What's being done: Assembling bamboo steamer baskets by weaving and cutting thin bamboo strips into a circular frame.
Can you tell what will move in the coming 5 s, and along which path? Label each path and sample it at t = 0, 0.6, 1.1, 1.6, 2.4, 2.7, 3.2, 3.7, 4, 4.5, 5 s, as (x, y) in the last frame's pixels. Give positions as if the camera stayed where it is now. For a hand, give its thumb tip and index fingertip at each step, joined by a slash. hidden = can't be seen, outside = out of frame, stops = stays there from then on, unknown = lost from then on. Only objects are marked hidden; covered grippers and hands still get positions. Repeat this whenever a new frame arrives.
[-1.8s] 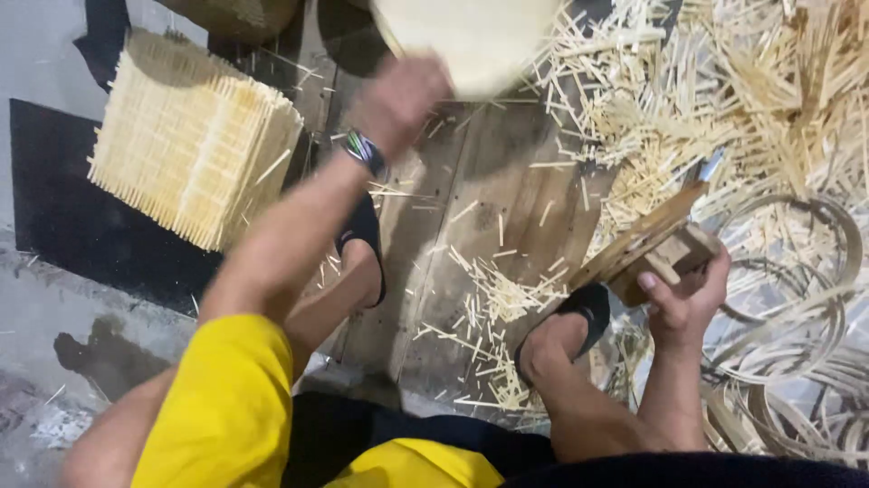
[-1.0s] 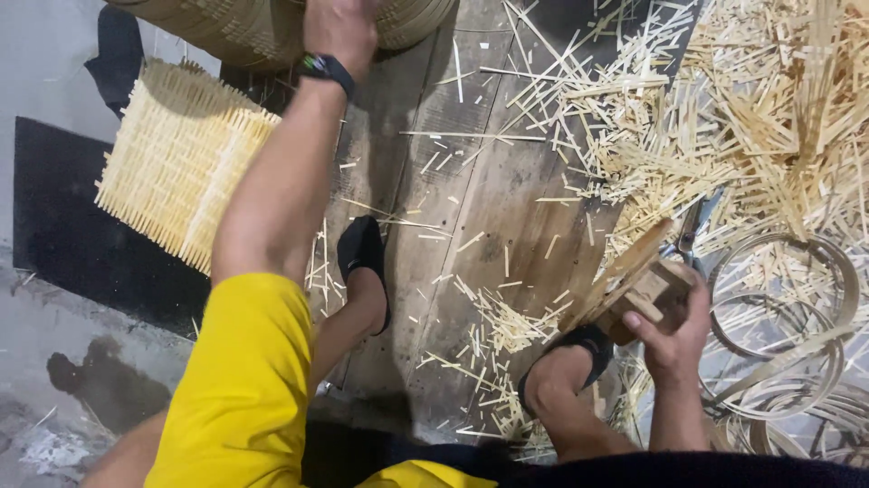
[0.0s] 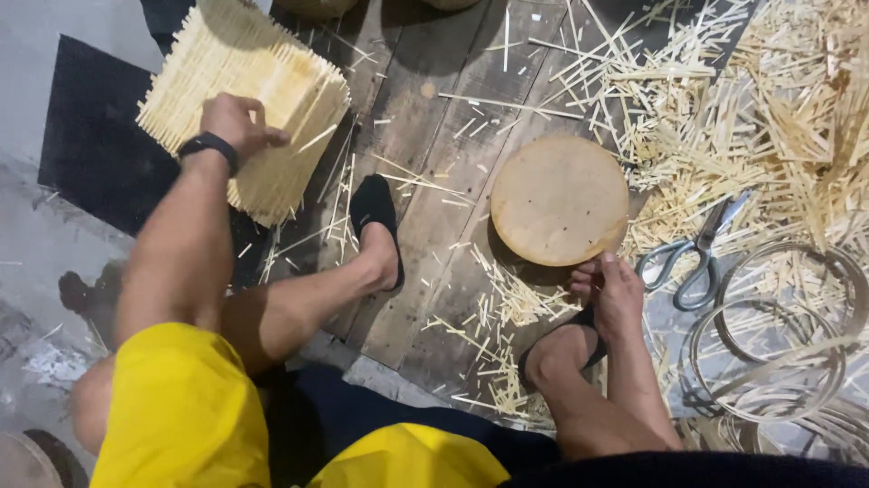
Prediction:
square woven bamboo mat: (234, 84) (248, 95) (257, 99) (261, 105) (568, 195) (568, 199) (560, 200) (538, 213) (545, 208) (576, 213) (576, 213)
thin bamboo hoop: (767, 362) (767, 362) (767, 362) (767, 362) (767, 362) (767, 362) (767, 362) (767, 362) (767, 362) outside (734, 367)
left hand: (285, 139)/(259, 136) (325, 164)/(291, 131) (328, 166)/(296, 128) (325, 161)/(299, 129) (519, 273)/(540, 260) (497, 197)/(492, 188) (496, 191)/(492, 183) (486, 204)/(479, 186) (492, 191)/(465, 155) (552, 190)/(543, 148) (695, 260)/(693, 270)
right hand: (609, 256)/(593, 263) (606, 260)/(591, 262) (603, 260)/(590, 263) (603, 260)/(590, 263) (632, 238)/(628, 238) (612, 247)/(624, 251) (670, 222)/(639, 224) outside (728, 359)/(779, 376) outside (749, 294)/(767, 282)

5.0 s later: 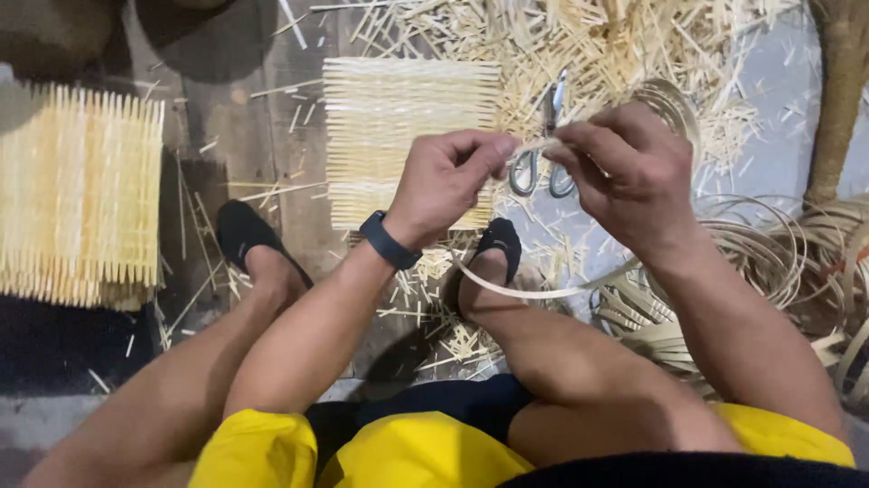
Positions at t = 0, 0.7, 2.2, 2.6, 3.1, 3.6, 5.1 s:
square woven bamboo mat: (410, 140) (410, 140) (410, 140) (410, 140) (410, 140) (432, 144) (411, 139)
thin bamboo hoop: (563, 217) (466, 120) (408, 153) (414, 162) (416, 157) (425, 152) (401, 139)
left hand: (506, 139)/(514, 151) (360, 87)/(397, 110) (343, 147)/(339, 143) (351, 154)/(344, 149) (355, 150)/(348, 143) (410, 92)/(414, 90) (437, 171)/(371, 117)
right hand: (559, 150)/(567, 133) (546, 52)/(542, 42) (473, 149)/(479, 143) (478, 153)/(483, 148) (479, 154)/(488, 146) (385, 224)/(385, 171) (526, 184)/(547, 177)

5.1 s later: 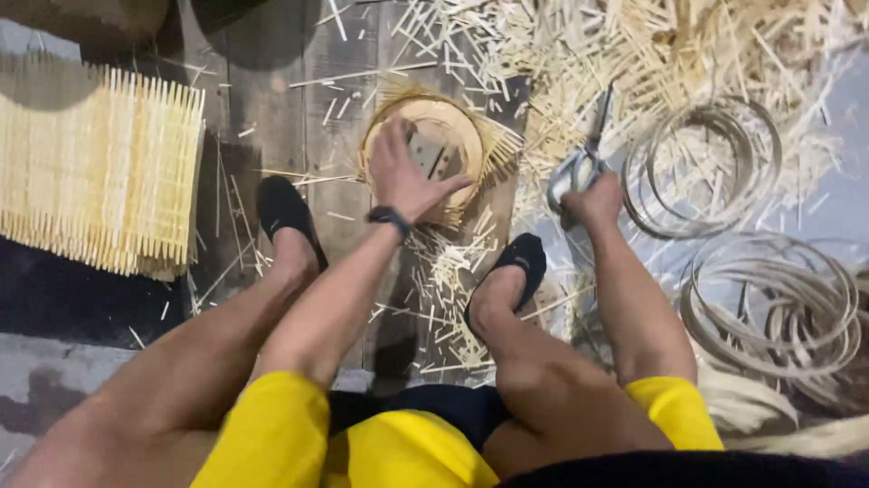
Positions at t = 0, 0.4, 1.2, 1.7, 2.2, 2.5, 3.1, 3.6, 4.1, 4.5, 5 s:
round wooden mold with block handle: (429, 146) (453, 149) (462, 168) (462, 166) (466, 174) (460, 170) (452, 173) (458, 170) (465, 177) (462, 178) (457, 179)
square woven bamboo mat: (437, 149) (456, 151) (462, 172) (458, 170) (462, 176) (456, 167) (452, 167) (458, 165) (466, 174) stops
thin bamboo hoop: (426, 149) (449, 153) (459, 167) (462, 168) (463, 174) (460, 173) (452, 173) (458, 172) (465, 180) (463, 180) (457, 179)
large metal scissors: (588, 156) (593, 171) (542, 160) (549, 161) (536, 154) (542, 155) (541, 160) (544, 163) (532, 153) (533, 162) (550, 171)
left hand: (464, 182)/(399, 122) (474, 189)/(451, 108) (468, 216)/(486, 138) (469, 199)/(459, 125) (499, 196)/(477, 140) (482, 206)/(489, 153) (471, 224)/(485, 177) (476, 210)/(462, 134) (459, 221)/(491, 159) (497, 211)/(475, 146) (466, 231)/(490, 170)
right hand: (568, 196)/(593, 189) (572, 200)/(590, 204) (556, 177)/(578, 162) (551, 175)/(580, 164) (546, 170)/(578, 154) (553, 171)/(581, 159) (554, 172)/(568, 160) (546, 180)/(576, 165) (543, 172)/(576, 156) stops

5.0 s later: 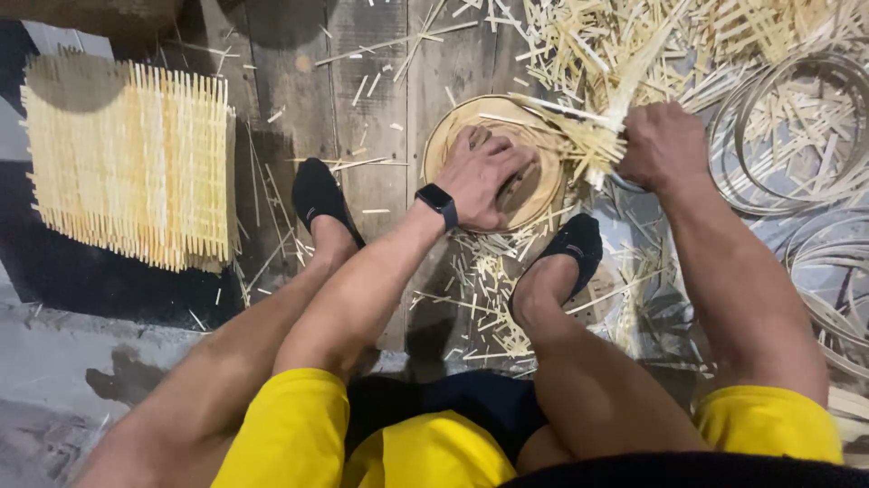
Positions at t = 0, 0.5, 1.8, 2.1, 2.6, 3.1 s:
round wooden mold with block handle: (494, 163) (494, 164) (506, 161) (505, 163) (501, 139) (500, 165)
square woven bamboo mat: (497, 163) (495, 164) (506, 161) (505, 163) (501, 139) (498, 165)
thin bamboo hoop: (494, 163) (494, 164) (506, 161) (505, 163) (501, 139) (500, 165)
large metal scissors: (604, 146) (602, 143) (674, 83) stops
left hand: (504, 220)/(532, 152) (479, 228)/(534, 174) (441, 136)/(433, 137) (445, 163)/(439, 160) (460, 190)/(469, 190) (446, 172)/(453, 171)
right hand: (602, 153)/(643, 130) (610, 148)/(628, 133) (562, 182)/(576, 180) (561, 191)/(563, 196) (541, 202)/(540, 209) (479, 209)/(510, 113)

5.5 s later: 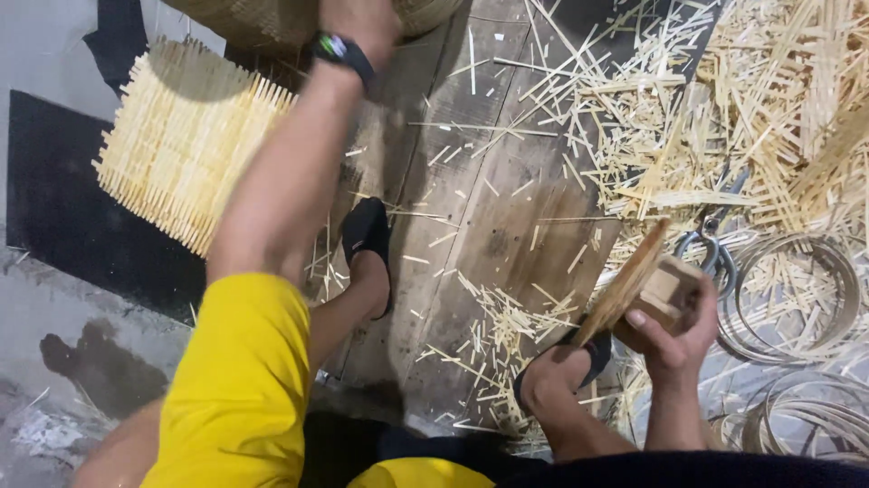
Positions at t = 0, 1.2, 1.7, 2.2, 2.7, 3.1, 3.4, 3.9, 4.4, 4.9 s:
round wooden mold with block handle: (641, 285) (532, 245) hidden hidden hidden hidden hidden hidden hidden hidden
square woven bamboo mat: (190, 142) (391, 191) (539, 239) (523, 236) (547, 249) stops
thin bamboo hoop: (794, 296) (794, 296) (794, 296) (794, 296) outside outside outside (653, 247) (626, 286) (574, 266)
thin bamboo hoop: hidden hidden hidden hidden hidden hidden outside (849, 395) (826, 373) (826, 373)
right hand: (640, 315)/(675, 269) (636, 276)/(627, 266) (592, 277)/(604, 273) (742, 319)/(760, 312) (826, 340)/(831, 340) outside outside (815, 387)/(836, 369) (782, 207)/(767, 261) (704, 233)/(657, 216)

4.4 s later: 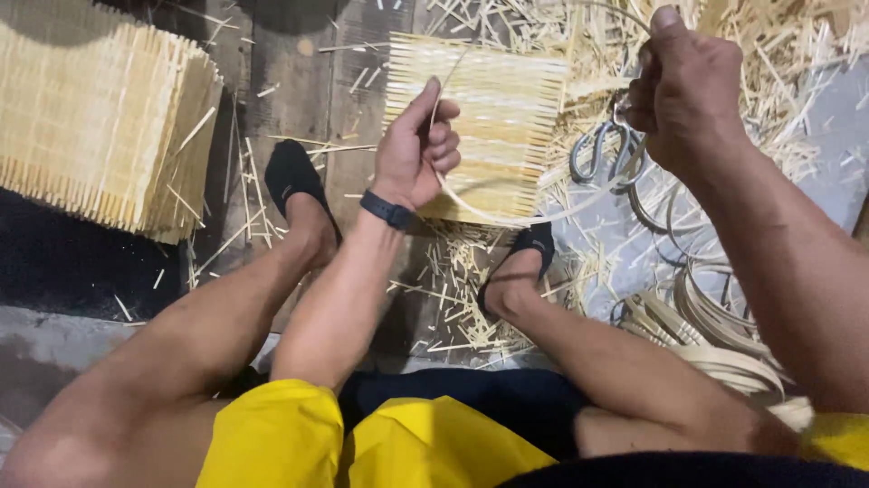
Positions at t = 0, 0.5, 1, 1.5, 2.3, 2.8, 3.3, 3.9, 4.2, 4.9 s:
square woven bamboo mat: (472, 129) (472, 129) (472, 129) (472, 129) (472, 129) (472, 129) (486, 123) (470, 149) (466, 148) (474, 110)
thin bamboo hoop: (543, 115) (499, 81) (479, 94) (465, 130) (464, 134) (470, 133) (475, 145) (470, 156) (465, 157) (464, 120)
large metal scissors: (611, 129) (611, 129) (611, 129) (611, 129) (611, 129) (611, 129) (611, 129) (611, 129) (611, 129) (622, 114)
left hand: (429, 86)/(451, 111) (513, 152)/(501, 134) (367, 52)/(393, 78) (389, 108)/(387, 104) (399, 131)/(391, 124) (401, 136)/(394, 128) (466, 76)/(465, 56) (467, 72)/(464, 79) (454, 80)/(442, 89) (462, 181)/(471, 149)
right hand: (663, 13)/(658, 70) (601, 34)/(561, 39) (597, 71)/(565, 97) (536, 128)/(541, 116) (529, 132)/(535, 127) (534, 134)/(539, 132) (426, 207)/(433, 148) (497, 83)/(496, 81) (513, 77)/(511, 96) (594, 151)/(631, 132)

